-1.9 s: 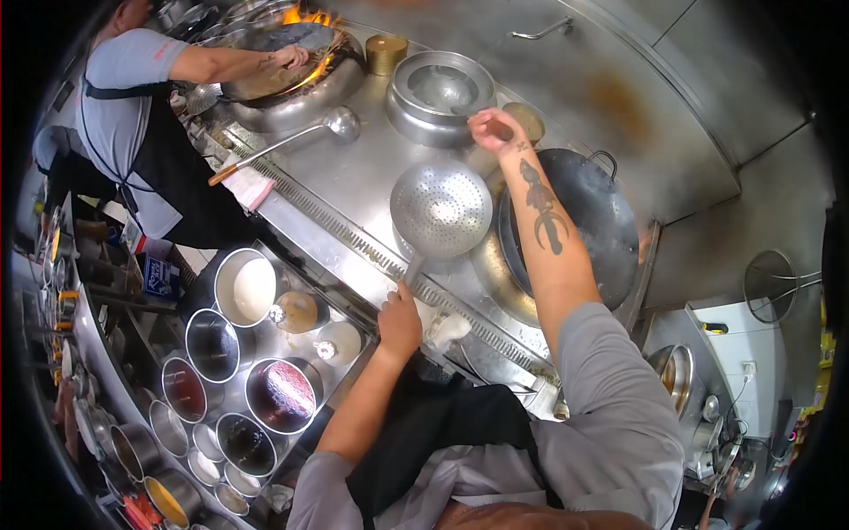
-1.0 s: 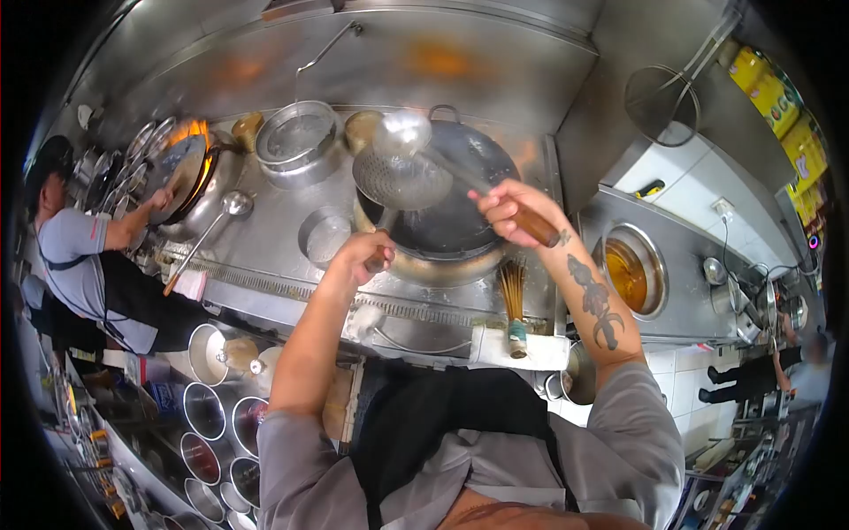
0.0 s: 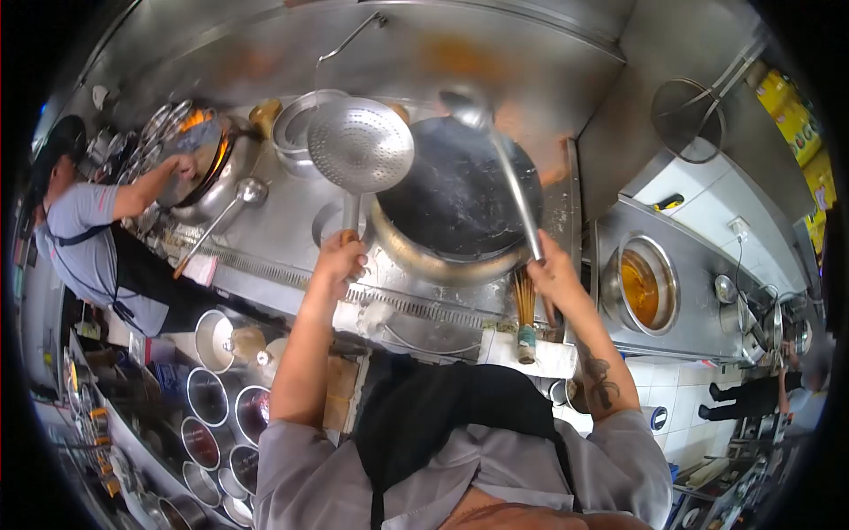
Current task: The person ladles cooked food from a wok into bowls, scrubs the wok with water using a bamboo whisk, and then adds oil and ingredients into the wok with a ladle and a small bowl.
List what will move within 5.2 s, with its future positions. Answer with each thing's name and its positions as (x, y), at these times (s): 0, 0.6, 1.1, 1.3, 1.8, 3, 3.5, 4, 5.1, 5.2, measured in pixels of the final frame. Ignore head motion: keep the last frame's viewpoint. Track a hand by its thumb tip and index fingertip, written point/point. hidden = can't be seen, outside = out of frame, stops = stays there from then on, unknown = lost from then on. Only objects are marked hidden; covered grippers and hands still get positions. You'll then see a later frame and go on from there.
perforated steel skimmer: (359, 155) (343, 229) (340, 229) (351, 226) stops
long steel ladle with wooden handle: (507, 170) (366, 120) (314, 135) (333, 127) (461, 150) (315, 138) (364, 124) (459, 160) (453, 67) (445, 79)
left hand: (364, 247)/(360, 241) (333, 303)/(332, 306) (324, 307)/(310, 289) (320, 265)/(311, 254) (416, 153)/(421, 153) (309, 226)/(312, 225) (345, 156)/(351, 158) (403, 131)/(413, 135) (398, 14)/(403, 26) (386, 17)/(392, 29)
right hand: (530, 265)/(539, 233) (377, 149)/(380, 149) (323, 134)/(322, 136) (352, 125)/(342, 130) (507, 183)/(485, 180) (324, 143)/(325, 147) (406, 130)/(381, 136) (508, 214)/(490, 210) (436, 86)/(443, 97) (429, 102)/(436, 114)

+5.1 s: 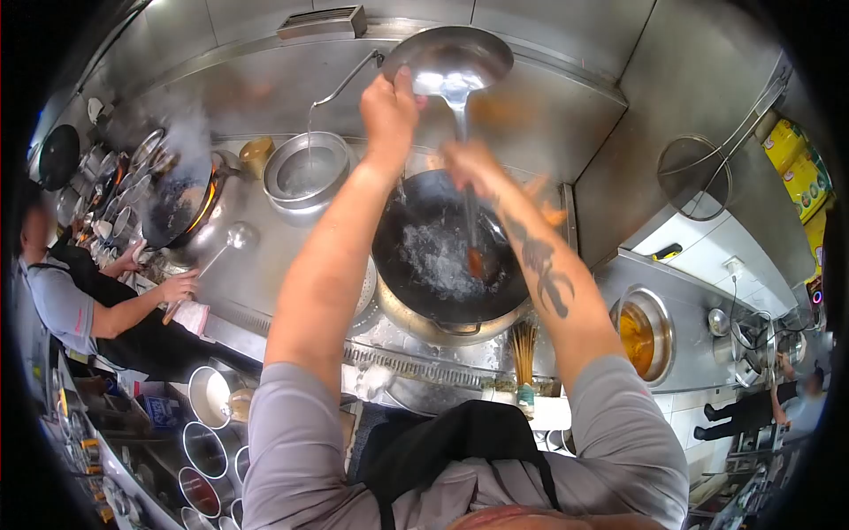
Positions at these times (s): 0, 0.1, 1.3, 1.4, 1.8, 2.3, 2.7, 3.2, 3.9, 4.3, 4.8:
long steel ladle with wooden handle: (462, 130) (451, 144) (380, 207) (375, 194) (317, 175) (328, 180) (416, 215) (485, 220) (491, 140) (603, 192) (595, 307)
large black wok: (448, 246) (448, 246) (448, 246) (448, 246) (448, 246) (448, 246) (448, 246) (448, 246) (448, 246) (448, 246) (466, 251)
left hand: (406, 70)/(411, 83) (394, 75)/(400, 88) (309, 226)/(318, 236) (320, 249)/(325, 260) (310, 284)/(319, 297) (314, 256)/(323, 267) (390, 202)/(403, 205) (411, 152)/(413, 154) (435, 6)/(437, 6) (486, 183)/(478, 195) (482, 336)/(473, 338)
right hand: (443, 151)/(450, 164) (435, 169)/(442, 183) (444, 247)/(450, 248) (428, 224)/(431, 226) (332, 192)/(338, 196) (369, 177)/(354, 181) (505, 246)/(476, 246) (485, 233)/(479, 237) (472, 201)/(479, 214) (566, 233)/(570, 244) (575, 352)/(584, 345)

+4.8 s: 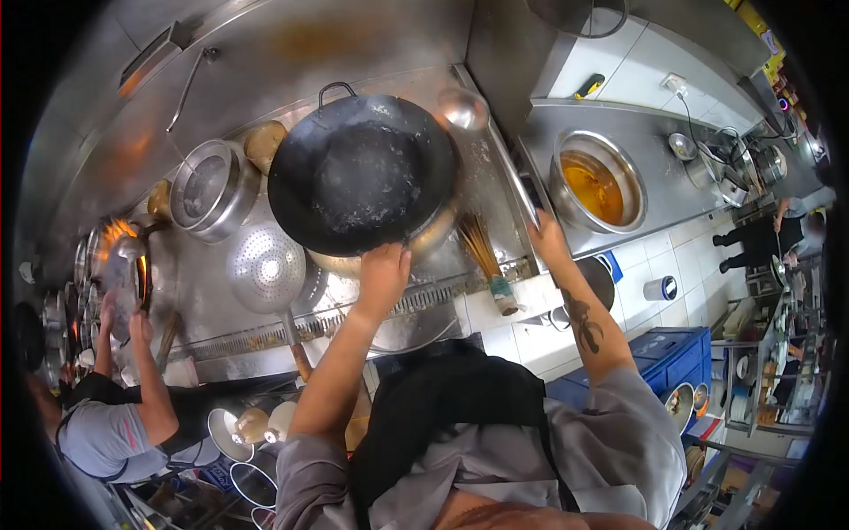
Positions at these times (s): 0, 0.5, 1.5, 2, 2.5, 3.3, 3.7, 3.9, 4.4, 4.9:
long steel ladle with wooden handle: (507, 166) (517, 231) (455, 273) stops
bamboo whisk brush: (487, 264) (487, 264) (515, 228) (331, 193) (317, 206) (377, 206) (368, 213) (384, 188) (410, 150) (343, 220)
right hand: (528, 223)/(535, 211) (529, 278)/(534, 263) (520, 251)/(513, 246) (368, 210)/(359, 192) (334, 212)/(335, 205) (408, 199)/(404, 184) (387, 207)/(388, 197) (409, 196)/(411, 185) (422, 148)/(423, 136) (364, 229)/(368, 222)

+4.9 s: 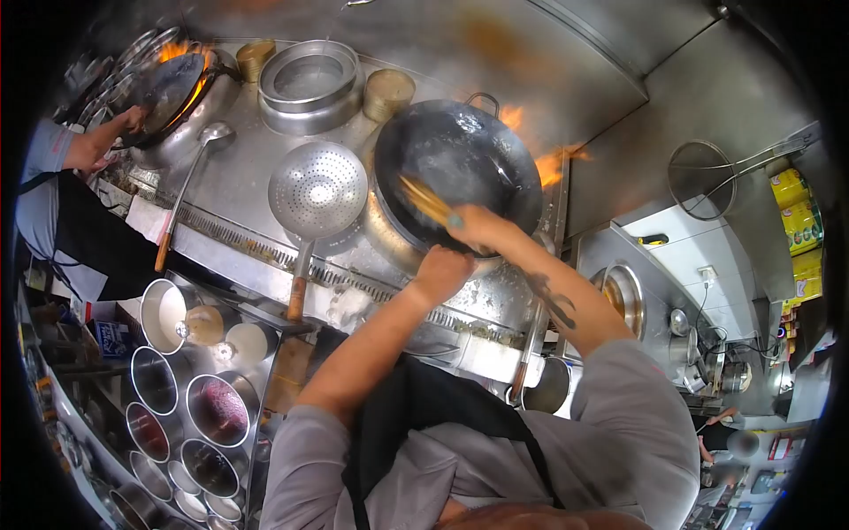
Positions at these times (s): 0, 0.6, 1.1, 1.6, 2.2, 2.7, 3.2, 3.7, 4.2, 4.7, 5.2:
bamboo whisk brush: (434, 207) (517, 171) (496, 185) (443, 223) (508, 234) (523, 226) (498, 227) (507, 218) (514, 175) (471, 225) (528, 190)
right hand: (451, 228)/(455, 224) (528, 194)/(536, 186) (509, 203)/(516, 194) (463, 242)/(465, 236) (530, 243)/(538, 243) (549, 242)/(555, 230) (523, 230)/(525, 220) (531, 232)/(540, 222) (520, 191)/(530, 189) (484, 234)/(491, 230) (535, 219)/(544, 216)

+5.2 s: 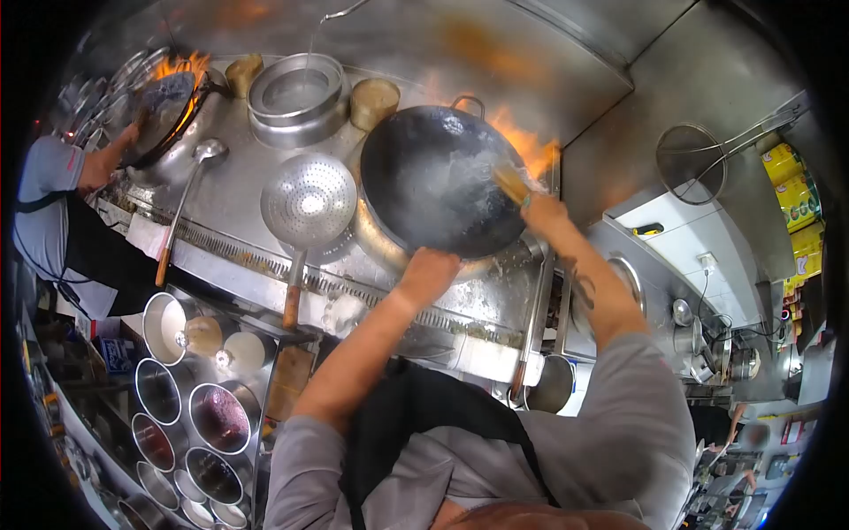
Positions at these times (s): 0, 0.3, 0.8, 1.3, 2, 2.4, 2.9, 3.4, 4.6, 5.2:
bamboo whisk brush: (513, 187) (481, 155) (461, 203) (505, 211) (466, 213) (520, 192) (427, 151) (516, 236) (482, 151) (507, 208)
white cloth: (342, 314) (342, 314) (342, 314) (342, 314) (350, 303) (347, 305) (320, 344) (305, 362) (287, 392) (323, 345)
left hand: (460, 270)/(450, 272) (458, 266)/(449, 269) (457, 268)/(451, 271) (458, 267)/(457, 267) (361, 310)/(343, 280) (350, 320)/(331, 291) (341, 352)/(338, 338) (320, 367)/(316, 355) (280, 389)/(295, 377) (303, 323)/(340, 330)
right hand: (522, 215)/(531, 212) (486, 179)/(497, 180) (472, 224)/(480, 220) (523, 227)/(532, 221) (478, 232)/(483, 227) (529, 222)/(536, 219) (441, 175)/(447, 176) (536, 246)/(538, 235) (492, 173)/(497, 169) (519, 234)/(526, 230)

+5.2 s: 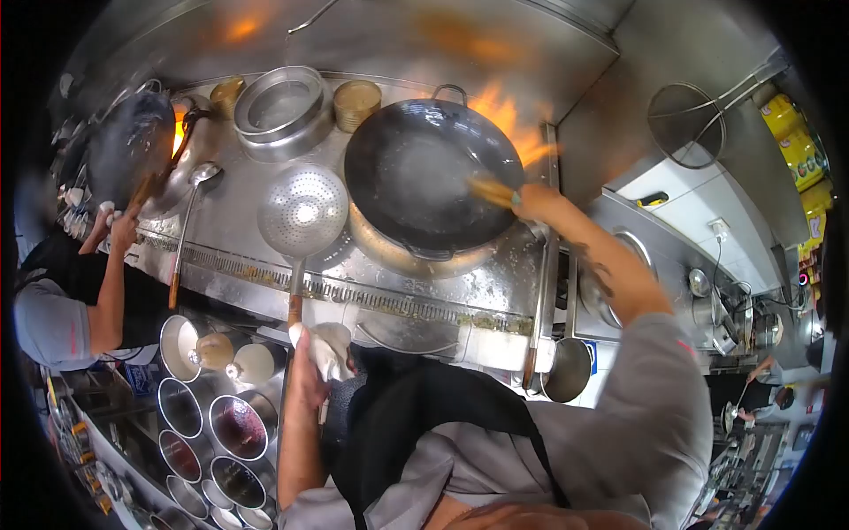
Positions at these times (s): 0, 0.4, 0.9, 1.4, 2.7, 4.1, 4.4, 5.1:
large black wok: (434, 175) (434, 175) (434, 175) (440, 178) (458, 183) (472, 174) (442, 200) (437, 176)
bamboo whisk brush: (496, 193) (465, 146) (445, 234) (562, 236) (488, 230) (482, 275) (578, 213) (712, 146)
white cloth: (325, 350) (312, 372) (343, 337) (412, 253) (416, 238) (431, 201) (358, 241) (411, 247)
left hand: (298, 331)/(337, 334) (278, 353)/(321, 350) (311, 311)/(351, 317) (415, 234)/(422, 238) (436, 241)/(427, 236) (446, 224)/(419, 191) (382, 247)/(375, 240) (425, 244)/(426, 243)
right hand: (511, 220)/(519, 214) (480, 170)/(487, 167) (469, 252)/(471, 243) (554, 275)/(555, 269) (495, 268)/(489, 260) (493, 318)/(502, 282) (564, 256)/(578, 238) (700, 190)/(701, 173)

